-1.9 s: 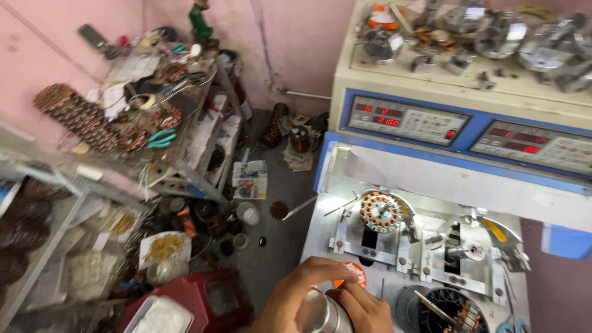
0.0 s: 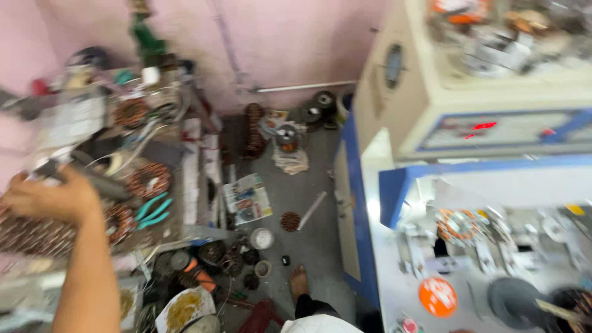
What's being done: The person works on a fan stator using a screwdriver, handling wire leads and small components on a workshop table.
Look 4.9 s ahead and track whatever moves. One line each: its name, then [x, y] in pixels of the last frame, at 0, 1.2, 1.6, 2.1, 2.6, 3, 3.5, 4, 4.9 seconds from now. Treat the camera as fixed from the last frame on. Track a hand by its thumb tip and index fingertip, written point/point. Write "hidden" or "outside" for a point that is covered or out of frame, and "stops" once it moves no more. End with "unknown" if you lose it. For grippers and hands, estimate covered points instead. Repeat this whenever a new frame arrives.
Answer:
left hand: [74, 172]/[33, 173] outside outside [464, 315]/[462, 310] [465, 323]/[466, 317] [461, 323]/[461, 318] [467, 324]/[464, 319] [463, 318]/[461, 316] outside

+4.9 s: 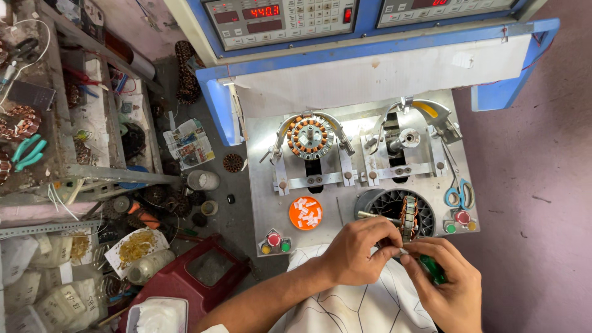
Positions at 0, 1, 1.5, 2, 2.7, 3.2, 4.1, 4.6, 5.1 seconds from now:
green-handled screwdriver: [431, 269] [451, 279] hidden hidden [450, 264] [448, 264] [447, 264] [442, 260] [430, 264]
small white insulation piece: [403, 251] [425, 259] [428, 244] [431, 232] [424, 245] [423, 245] [421, 242] [419, 234] [417, 236]
left hand: [395, 251]/[394, 244] [422, 262]/[419, 254] [408, 223]/[411, 213] [342, 184]/[318, 168] [331, 154]/[280, 141] [330, 149]/[279, 132] [283, 232]/[270, 225] unknown
right hand: [405, 257]/[411, 247] [420, 261]/[427, 252] unknown

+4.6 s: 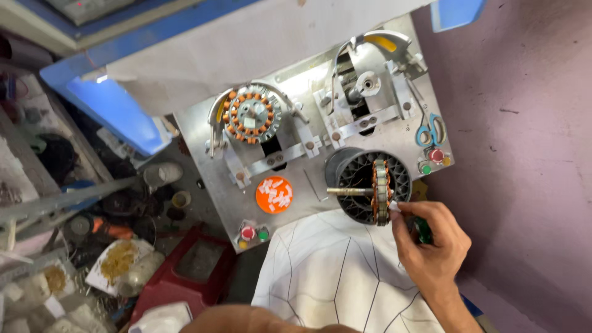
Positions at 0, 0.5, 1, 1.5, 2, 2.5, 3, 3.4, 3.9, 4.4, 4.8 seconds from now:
green-handled screwdriver: [423, 230] [412, 237] [408, 224] [406, 218] [399, 218] [401, 219] [422, 200] [425, 191] [413, 186] [425, 195] [447, 214]
copper-wound stator with long shaft: [381, 192] [381, 192] [380, 203] [381, 207] [380, 205] [381, 203] [381, 203] [383, 202] [379, 201] stops
right hand: [394, 212]/[402, 206] [392, 211]/[400, 209] [389, 211]/[395, 202] [387, 213]/[393, 202] [385, 212]/[392, 202] [387, 211]/[393, 204] [393, 209]/[395, 201] [396, 204]/[396, 198] [391, 202]/[393, 193] [410, 199]/[422, 172] [442, 213]/[480, 201]

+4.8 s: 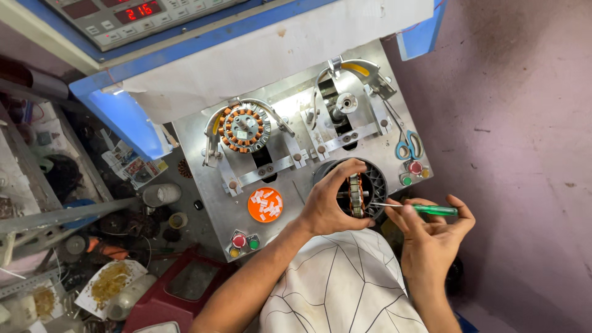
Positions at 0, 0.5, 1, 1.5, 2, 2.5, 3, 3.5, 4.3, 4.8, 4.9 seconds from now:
green-handled screwdriver: [418, 209] [400, 198] [411, 214] [377, 237] [377, 230] [396, 205] [394, 190] [390, 184] [432, 212] [399, 216] [402, 218]
copper-wound stator with long shaft: [356, 195] [355, 194] [349, 198] [344, 198] [343, 197] [345, 200] [345, 195] stops
left hand: [370, 224]/[363, 167] [366, 228]/[352, 153] [361, 226]/[355, 167] [345, 210]/[352, 180] [342, 208]/[351, 185] [341, 200]/[352, 186] [342, 199]/[351, 184] [342, 199]/[350, 184] [267, 201]/[263, 196] [261, 207]/[261, 203] [263, 207]/[261, 203]
right hand: [412, 207]/[447, 197] [392, 198]/[420, 187] [394, 209]/[442, 206] [365, 223]/[392, 242] [372, 215]/[401, 235] [379, 198]/[414, 196] [375, 186]/[409, 178] [373, 182]/[405, 169] [438, 191]/[452, 187] [390, 203]/[389, 191] [393, 203]/[392, 192]

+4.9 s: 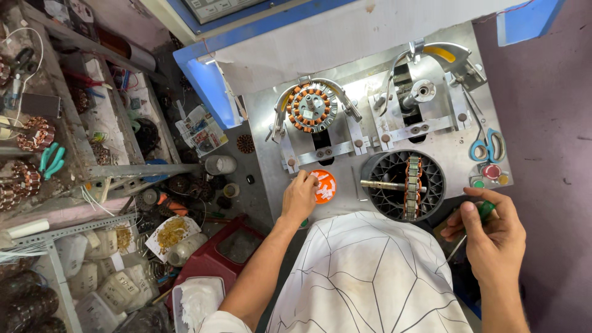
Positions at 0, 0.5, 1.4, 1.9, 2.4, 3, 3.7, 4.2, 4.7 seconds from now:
green-handled screwdriver: [475, 222] [433, 228] [445, 231] [439, 235] [451, 218] [446, 219] [437, 218] [439, 218] [435, 207]
small white insulation piece: hidden [396, 218] [417, 218] [412, 217] [425, 193] stops
left hand: [317, 188]/[315, 184] [382, 218]/[380, 209] [411, 222]/[411, 213] [406, 217]/[406, 209] [409, 195]/[428, 174] [410, 197]/[426, 178] stops
right hand: [466, 204]/[467, 192] [404, 225]/[407, 212] [424, 222]/[427, 214] [414, 218]/[422, 212] [426, 195]/[434, 193] [425, 195]/[430, 193] [422, 199]/[425, 193] [424, 199]/[426, 195] [420, 200]/[426, 188]

